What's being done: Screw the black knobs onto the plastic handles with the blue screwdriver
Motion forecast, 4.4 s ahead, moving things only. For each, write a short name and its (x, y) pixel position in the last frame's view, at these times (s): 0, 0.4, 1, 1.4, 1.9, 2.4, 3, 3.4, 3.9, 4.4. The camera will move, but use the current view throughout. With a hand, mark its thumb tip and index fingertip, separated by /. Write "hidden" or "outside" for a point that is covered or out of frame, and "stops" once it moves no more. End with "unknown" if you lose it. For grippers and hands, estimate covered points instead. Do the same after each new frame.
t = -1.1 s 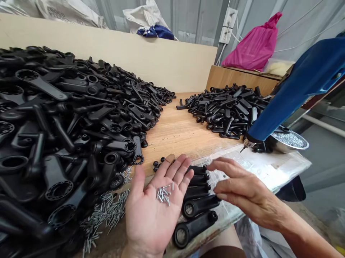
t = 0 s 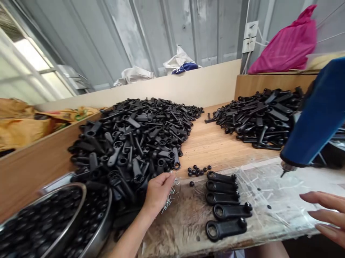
blue electric screwdriver: (318, 115) (318, 115) (318, 115) (318, 115) (318, 115) (307, 101) (257, 114) (252, 131) (253, 126) (251, 125)
left hand: (174, 176)/(173, 184) (176, 183)/(175, 179) (196, 209)/(192, 173) (229, 231)/(232, 194) (244, 247)/(225, 179) (231, 212)/(231, 180) (228, 199)/(234, 185) (228, 196)/(232, 184) stops

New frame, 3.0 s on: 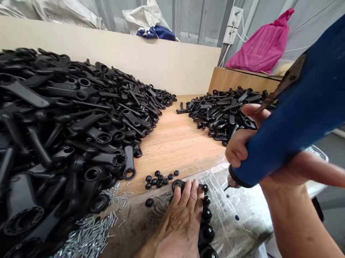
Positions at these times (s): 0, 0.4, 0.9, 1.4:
blue electric screwdriver: (299, 115) (269, 145) (267, 135) (265, 133)

